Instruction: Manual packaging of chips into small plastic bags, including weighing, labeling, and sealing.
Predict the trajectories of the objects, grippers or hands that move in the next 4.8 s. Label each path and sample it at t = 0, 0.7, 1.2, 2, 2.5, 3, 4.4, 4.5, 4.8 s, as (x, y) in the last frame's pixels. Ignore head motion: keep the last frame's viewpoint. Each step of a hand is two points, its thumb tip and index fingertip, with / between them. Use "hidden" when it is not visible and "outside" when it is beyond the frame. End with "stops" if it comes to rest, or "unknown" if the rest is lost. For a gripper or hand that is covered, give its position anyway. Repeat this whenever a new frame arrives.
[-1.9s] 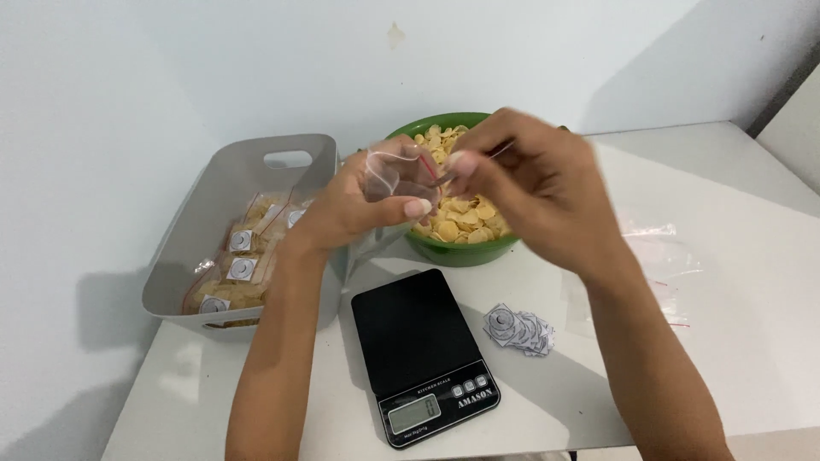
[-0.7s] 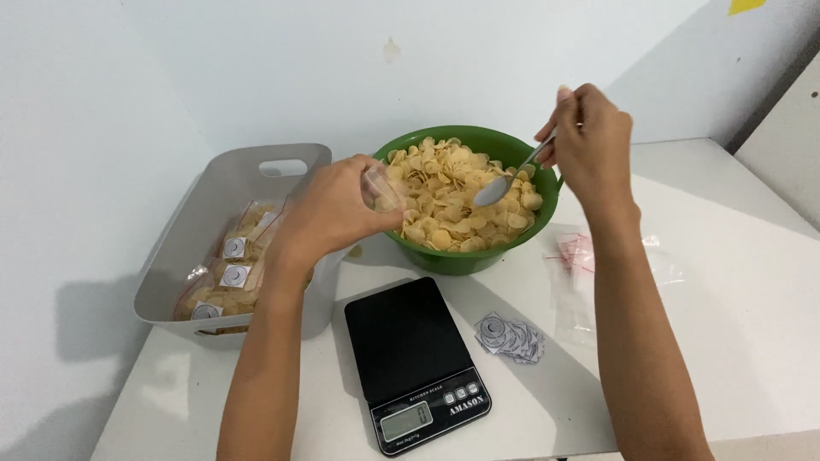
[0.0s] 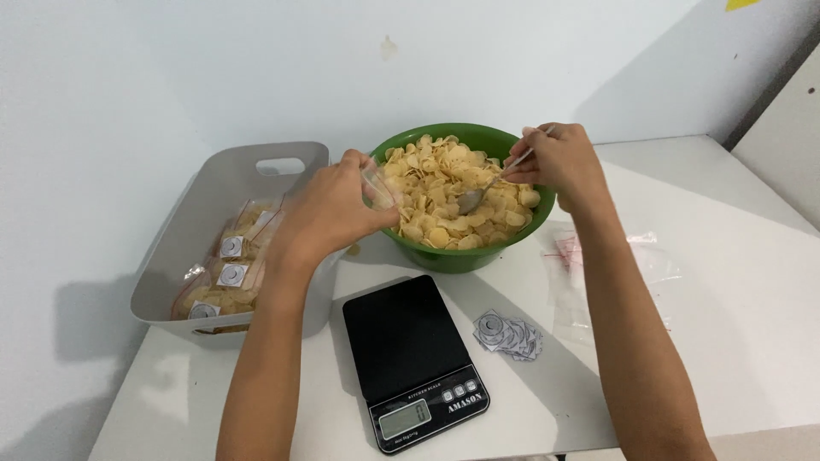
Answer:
small clear zip bag with red seal: (378, 192) (381, 196) (391, 192) (399, 194) (418, 185) (439, 190) (374, 191) stops
metal spoon: (501, 174) (494, 184) (487, 186) (483, 175) (496, 142) (460, 143) (477, 116) (474, 122) (479, 141)
left hand: (408, 219)/(369, 176) (408, 226)/(366, 184) (422, 217)/(376, 182) (428, 218)/(378, 192) (443, 206)/(395, 181) (466, 200)/(426, 182) (390, 212)/(351, 181) (393, 209)/(356, 198) (393, 210)/(356, 199)
right hand: (526, 131)/(508, 155) (513, 163)/(495, 176) (519, 167)/(506, 175) (527, 162)/(505, 169) (554, 105)/(524, 125) (451, 111)/(457, 130) (494, 79)/(489, 94) (484, 82)/(482, 102) (482, 107)/(478, 128)

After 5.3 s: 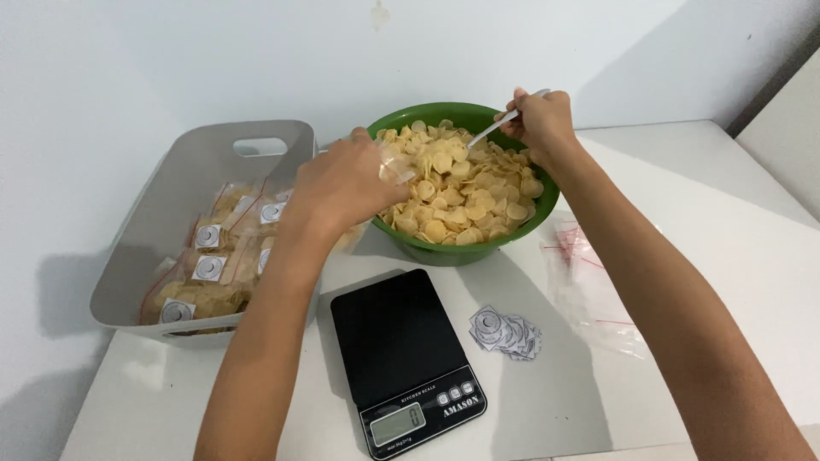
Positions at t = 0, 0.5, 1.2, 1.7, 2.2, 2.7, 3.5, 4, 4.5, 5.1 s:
small clear zip bag with red seal: (391, 170) (410, 172) (378, 174) (335, 156) (340, 164) (334, 165) (394, 163) (406, 161) (394, 159) (382, 163)
metal spoon: (488, 131) (496, 113) (462, 83) (455, 179) (425, 234) (452, 198) (489, 146) (474, 128) (516, 125) (489, 175)
left hand: (415, 191)/(366, 162) (422, 195)/(387, 172) (406, 182)/(378, 157) (356, 171)/(322, 148) (363, 179)/(325, 159) (370, 181)/(313, 167) (422, 187)/(369, 156) (431, 170)/(408, 153) (409, 178)/(356, 127) (413, 190)/(356, 164)
right hand: (520, 88)/(507, 107) (533, 67)/(524, 88) (509, 26)/(494, 37) (500, 144)/(483, 156) (442, 237)/(431, 236) (464, 222)/(435, 230) (542, 135)/(529, 139) (518, 124)/(501, 122) (569, 59)/(556, 89) (514, 149)/(495, 161)

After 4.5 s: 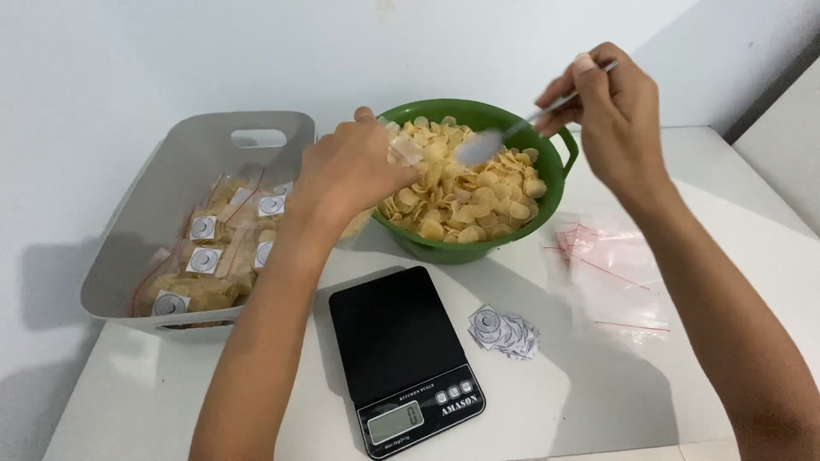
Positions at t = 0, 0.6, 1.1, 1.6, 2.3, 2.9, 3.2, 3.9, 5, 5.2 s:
small clear zip bag with red seal: (398, 154) (387, 157) (389, 154) (416, 155) (428, 154) (394, 153) (388, 151) (396, 156) (401, 154) (380, 155)
metal spoon: (525, 123) (494, 173) (486, 168) (500, 138) (478, 82) (496, 136) (497, 135) (490, 147) (500, 64) (493, 139)
left hand: (414, 173)/(361, 120) (418, 185)/(360, 157) (423, 181)/(362, 152) (445, 174)/(388, 148) (453, 175)/(406, 140) (430, 170)/(358, 121) (405, 171)/(354, 125) (428, 179)/(367, 150) (415, 174)/(371, 139) (414, 162)/(358, 142)
right hand: (582, 58)/(568, 88) (520, 148)/(500, 160) (538, 142)/(518, 150) (566, 117)/(541, 124) (513, 1)/(492, 55) (504, 91)/(503, 107) (529, 91)/(516, 107) (532, 112)/(511, 128) outside/(550, 29) (518, 120)/(514, 132)

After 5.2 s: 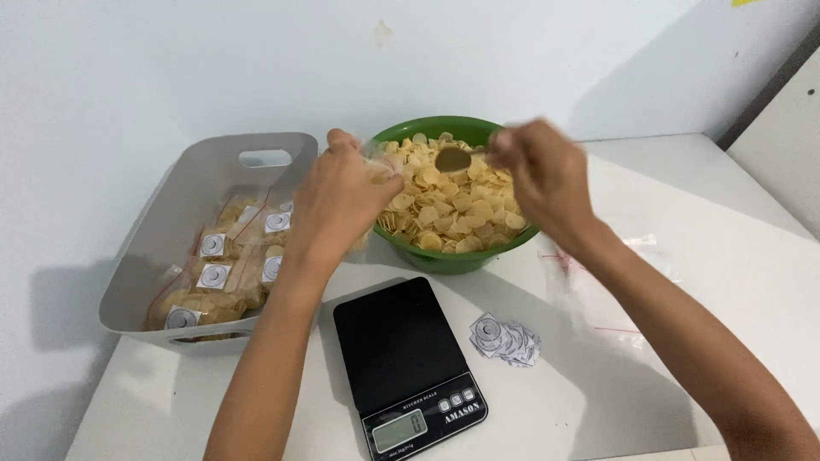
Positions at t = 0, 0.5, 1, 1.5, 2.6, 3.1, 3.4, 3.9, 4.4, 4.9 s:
small clear zip bag with red seal: (377, 172) (356, 176) (402, 213) (398, 224) (384, 242) (379, 269) (391, 310) (393, 329) (396, 337) (390, 334)
metal spoon: (482, 154) (474, 213) (473, 220) stops
left hand: (408, 178)/(355, 160) (396, 152)/(340, 138) (459, 202)/(380, 178) (396, 268)/(372, 209) (382, 273)/(365, 229) (378, 307)/(348, 250) (389, 333)/(368, 292) (390, 344)/(363, 294) (389, 347)/(367, 322) (339, 310)/(330, 298)
right hand: (504, 135)/(502, 147) (487, 262)/(477, 238) (397, 288)/(428, 215) (405, 266)/(405, 205) (406, 269)/(407, 222) (400, 285)/(402, 246) (408, 320)/(406, 288) (405, 330)/(408, 297) (409, 335)/(408, 302) (441, 294)/(445, 299)

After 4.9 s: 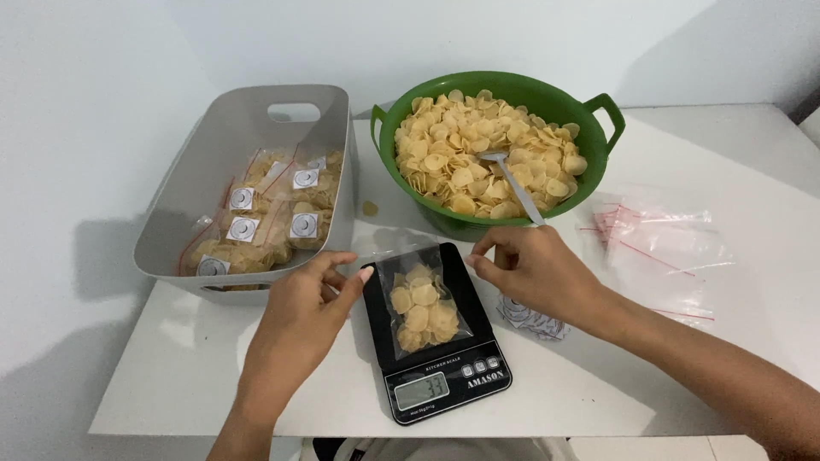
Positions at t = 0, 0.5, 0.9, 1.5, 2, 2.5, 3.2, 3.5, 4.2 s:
small clear zip bag with red seal: (418, 297) (418, 297) (418, 297) (418, 297) (420, 299) (428, 288) (453, 214) (439, 199) (376, 190)
left hand: (368, 271)/(358, 259) (364, 266)/(358, 258) (366, 267)/(363, 257) (396, 256)/(392, 235) (411, 229)/(404, 228) (429, 256)/(429, 268) (454, 244)/(383, 98) (472, 240)/(433, 135) (420, 197)/(416, 169)
right hand: (473, 263)/(476, 267) (482, 263)/(483, 268) (478, 265)/(479, 268) (471, 268)/(471, 258) (473, 277)/(472, 260) (495, 212)/(450, 214) (471, 162)/(476, 184) (464, 170)/(470, 172) (539, 229)/(552, 214)

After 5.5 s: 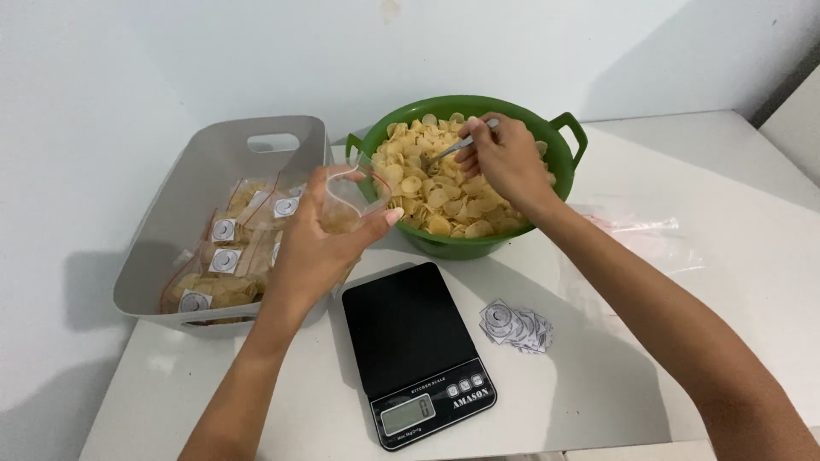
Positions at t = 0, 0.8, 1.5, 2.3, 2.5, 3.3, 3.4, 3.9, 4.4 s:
small clear zip bag with red seal: (348, 211) (354, 203) (381, 201) (380, 200) (379, 200) (372, 216) stops
metal spoon: (455, 147) (456, 149) (492, 116) (429, 135) (435, 123) (492, 116) (485, 116) (494, 125) (505, 127)
left hand: (402, 215)/(360, 176) (410, 211)/(361, 173) (422, 213)/(374, 177) (426, 207)/(367, 173) (417, 208)/(368, 176) (411, 221)/(355, 182) (414, 227)/(356, 184) stops
right hand: (476, 119)/(458, 139) (502, 123)/(482, 135) (547, 77)/(518, 95) (448, 77)/(435, 117) (461, 69)/(450, 100) (503, 86)/(498, 99) (502, 84)/(491, 98) (527, 86)/(505, 108) (540, 84)/(520, 105)

